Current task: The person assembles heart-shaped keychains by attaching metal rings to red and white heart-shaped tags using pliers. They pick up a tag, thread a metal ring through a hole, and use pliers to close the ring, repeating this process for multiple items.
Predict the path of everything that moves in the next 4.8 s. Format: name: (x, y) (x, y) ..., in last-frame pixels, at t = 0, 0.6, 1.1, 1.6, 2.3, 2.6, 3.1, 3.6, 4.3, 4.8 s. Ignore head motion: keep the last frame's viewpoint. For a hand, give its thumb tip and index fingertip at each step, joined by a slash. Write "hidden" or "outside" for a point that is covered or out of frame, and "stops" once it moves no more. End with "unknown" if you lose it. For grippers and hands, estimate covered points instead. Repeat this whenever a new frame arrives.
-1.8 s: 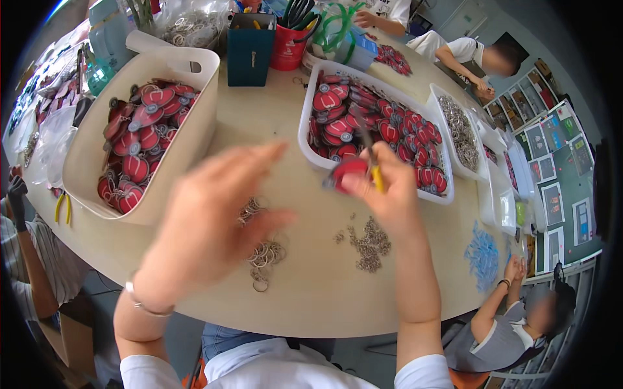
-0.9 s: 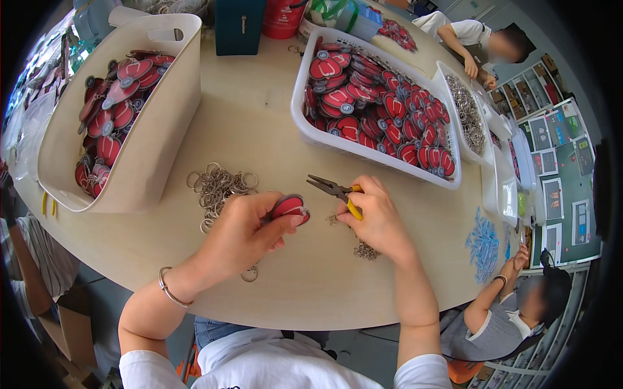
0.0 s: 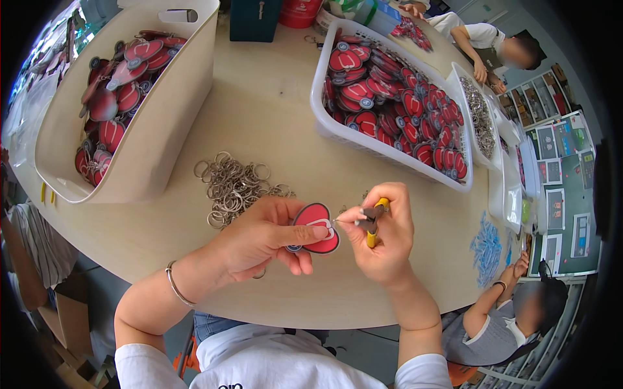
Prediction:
yellow-handled pliers: (372, 221) (403, 240) (385, 237) (359, 230) (304, 152) (330, 176) (335, 181) (353, 179) (361, 204) (356, 207)
red heart-shaped tag: (314, 230) (315, 248) (316, 256) (298, 273) (244, 212) (263, 222) (269, 239) (271, 244) stops
metal key ring with chain: hidden hidden hidden hidden (280, 192) (301, 211) (298, 219) (312, 216) (306, 238) (305, 243)
small metal jump ring: (334, 222) (339, 244) (337, 243) (310, 261) (289, 227) (279, 212) (288, 229) (290, 233) stops
left hand: (327, 226)/(324, 230) (323, 253)/(328, 242) (316, 249)/(332, 236) (291, 260)/(298, 254) (255, 205)/(254, 195) (270, 223)/(271, 211) (276, 237)/(279, 223) (269, 242)/(281, 226) stops
right hand: (341, 225)/(350, 219) (346, 244)/(354, 231) (339, 247)/(352, 237) (325, 248)/(337, 236) (289, 184)/(299, 174) (296, 218)/(313, 204) (289, 226)/(308, 212) (302, 226)/(319, 211) (294, 249)/(315, 231) (290, 254)/(310, 233)

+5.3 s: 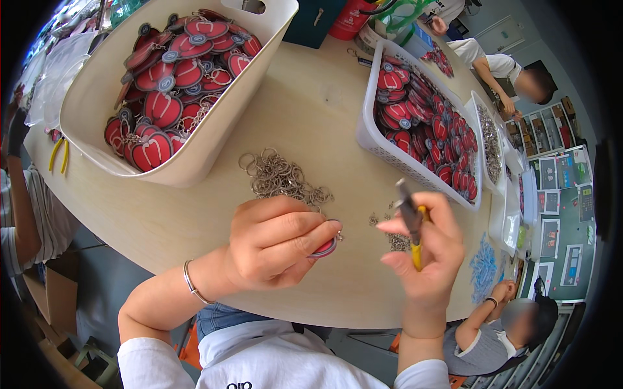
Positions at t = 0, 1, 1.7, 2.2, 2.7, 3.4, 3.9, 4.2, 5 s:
yellow-handled pliers: (413, 224) (370, 265) (366, 276) (365, 278) (449, 186) (429, 197) (382, 194) (379, 194) (389, 193)
red heart-shaped tag: (321, 247) (317, 256) (321, 262) (318, 259) (202, 46) hidden hidden hidden hidden
red heart-shaped tag: hidden hidden hidden hidden hidden (390, 211) (341, 204) (347, 208) (347, 214)
metal key ring with chain: (339, 236) (342, 241) (342, 243) (298, 184) (234, 96) hidden hidden hidden hidden
small metal jump ring: (340, 233) (335, 253) (332, 267) (327, 265) hidden hidden hidden hidden hidden
left hand: (309, 241)/(337, 224) (299, 254)/(333, 237) (305, 256)/(332, 243) (314, 252)/(332, 247) (220, 37)/(224, 19) (375, 223)/(385, 171) (357, 207)/(347, 200) (359, 206)/(353, 201) (359, 229)/(355, 215)
right hand: (365, 260)/(393, 238) (346, 278)/(368, 270) (348, 285)/(374, 285) (353, 287)/(381, 289) (422, 193)/(430, 185) (410, 212)/(419, 209) (374, 216)/(378, 210) (372, 214)/(375, 209) (370, 221)/(375, 216)

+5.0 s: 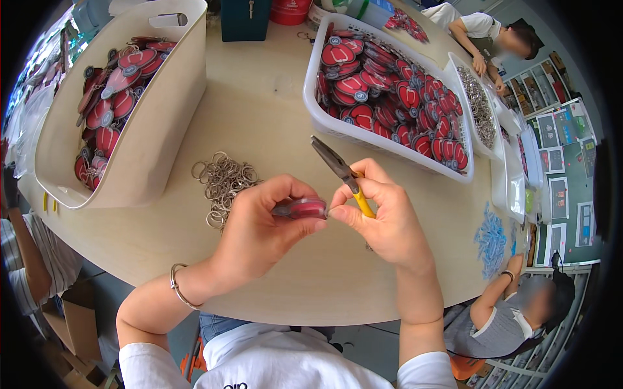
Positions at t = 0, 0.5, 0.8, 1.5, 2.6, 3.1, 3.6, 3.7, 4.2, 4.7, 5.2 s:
yellow-handled pliers: (349, 178) (356, 188) (357, 174) (309, 158) (397, 151) (417, 154) (413, 155) (413, 155) (419, 167) (360, 238) (359, 249)
red heart-shaped tag: (303, 208) (310, 222) (289, 207) (256, 162) (299, 208) (299, 208) (305, 215) (306, 215) (297, 214) (299, 230) (295, 234)
metal key ring with chain: hidden hidden hidden (288, 196) (340, 188) (354, 189) (348, 197) (348, 197) (356, 211) (315, 234) (310, 243)
small metal jump ring: (328, 209) (325, 211) (308, 195) (277, 150) (318, 199) (316, 197) (322, 205) (322, 205) (316, 200) (315, 232) (310, 242)
left hand: (319, 223)/(311, 208) (311, 222)/(315, 209) (291, 201)/(295, 192) (265, 162)/(263, 150) (306, 208)/(310, 196) (301, 207)/(310, 194) (307, 214)/(313, 201) (307, 214)/(314, 201) (295, 212)/(307, 196) (281, 232)/(308, 214) (273, 237)/(304, 226)
right hand: (330, 213)/(337, 206) (331, 213)/(340, 209) (313, 197)/(323, 195) (304, 187)/(311, 178) (355, 189)/(369, 185) (366, 193)/(381, 188) (359, 199)/(376, 193) (359, 198)/(375, 193) (368, 209)/(385, 202) (348, 262)/(375, 247) (349, 264)/(374, 258)

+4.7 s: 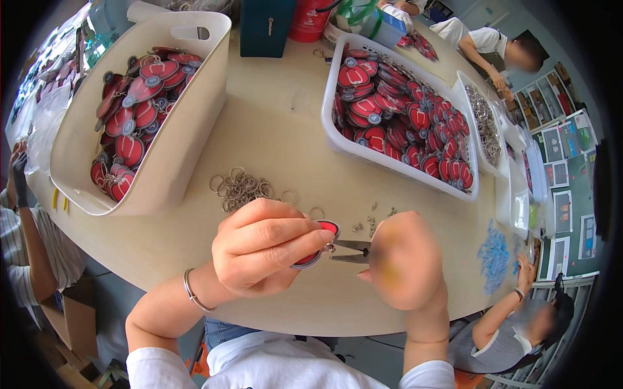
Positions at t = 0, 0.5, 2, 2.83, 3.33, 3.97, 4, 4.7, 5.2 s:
yellow-handled pliers: (370, 253) (368, 264) (368, 274) (381, 91) (405, 175) (371, 207) (373, 207) (353, 208) (347, 212)
red heart-shaped tag: (315, 245) (311, 248) (307, 255) (145, 62) hidden hidden hidden hidden hidden
red heart-shaped tag: hidden hidden hidden hidden (359, 207) (322, 214) (323, 215) (315, 217) (315, 218)
small metal jump ring: (330, 247) (324, 256) (324, 273) hidden hidden hidden hidden hidden hidden
left hand: (298, 246)/(326, 231) (290, 250)/(321, 242) (304, 252)/(323, 256) (136, 45)/(136, 34) (350, 230)/(353, 176) (337, 227)/(329, 222) (336, 228)/(329, 223) (332, 234)/(323, 221) (326, 228)/(319, 215)
right hand: (358, 275)/(384, 262) (359, 277)/(382, 272) (356, 283)/(376, 279) (380, 108)/(387, 105) (375, 198)/(382, 192) (364, 230)/(373, 225) (364, 230)/(374, 225) (339, 240)/(351, 231) (340, 235)/(352, 231)

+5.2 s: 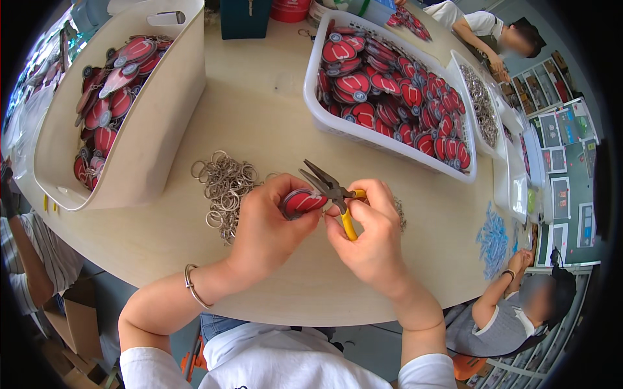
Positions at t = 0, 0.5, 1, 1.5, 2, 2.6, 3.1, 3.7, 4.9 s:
yellow-handled pliers: (337, 194) (355, 197) (373, 213) (351, 265) (383, 217) (382, 227) (347, 180) (316, 174) (417, 184)
red heart-shaped tag: (303, 202) (305, 198) (315, 214) (313, 222) (320, 243) (314, 233) (298, 207) (261, 167) (313, 227)
metal key ring with chain: hidden hidden hidden hidden (308, 198) hidden hidden (305, 198) (357, 217)
small metal jump ring: (324, 212) (332, 201) (334, 208) (337, 225) (340, 241) (333, 224) (316, 200) (279, 155) (332, 219)
left hand: (314, 213)/(307, 198) (326, 209)/(315, 198) (333, 218)/(326, 222) (333, 219)/(322, 226) (324, 248)/(327, 235) (306, 229)/(325, 213) (292, 205)/(304, 193) (259, 164)/(265, 155) (307, 226)/(320, 210)
right hand: (330, 220)/(342, 215) (336, 207)/(345, 205) (339, 215)/(346, 207) (341, 224)/(337, 228) (338, 245)/(347, 229) (336, 228)/(347, 220) (321, 204)/(334, 196) (313, 206)/(315, 190) (340, 223)/(366, 210)

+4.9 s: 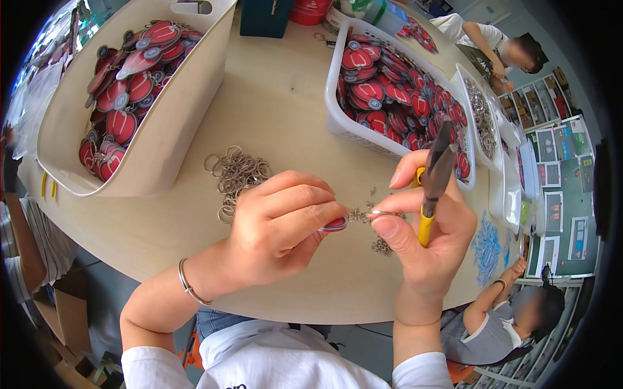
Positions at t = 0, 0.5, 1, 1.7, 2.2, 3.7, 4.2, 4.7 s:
yellow-handled pliers: (433, 187) (445, 194) (388, 240) (376, 250) (372, 261) (370, 268) (403, 136) (362, 87)
red heart-shaped tag: (331, 225) (331, 222) (322, 229) (318, 233) (318, 238) (313, 245) (181, 116) hidden
metal key ring with chain: (378, 215) (384, 221) (340, 228) (336, 235) (335, 246) hidden (245, 117) hidden
small metal jump ring: (349, 217) (351, 214) (341, 223) (333, 236) (337, 245) (329, 257) hidden hidden
left hand: (323, 224)/(340, 208) (325, 218)/(343, 207) (298, 224)/(334, 209) (302, 227)/(336, 218) (305, 232)/(335, 227) (312, 243)/(333, 240) (194, 110)/(199, 74) (144, 4)/outside
right hand: (364, 220)/(385, 209) (369, 233)/(386, 215) (357, 262)/(388, 251) (358, 260)/(384, 260) (348, 274)/(373, 267) (354, 275)/(384, 279) (381, 162)/(393, 149) (376, 104)/(375, 103)

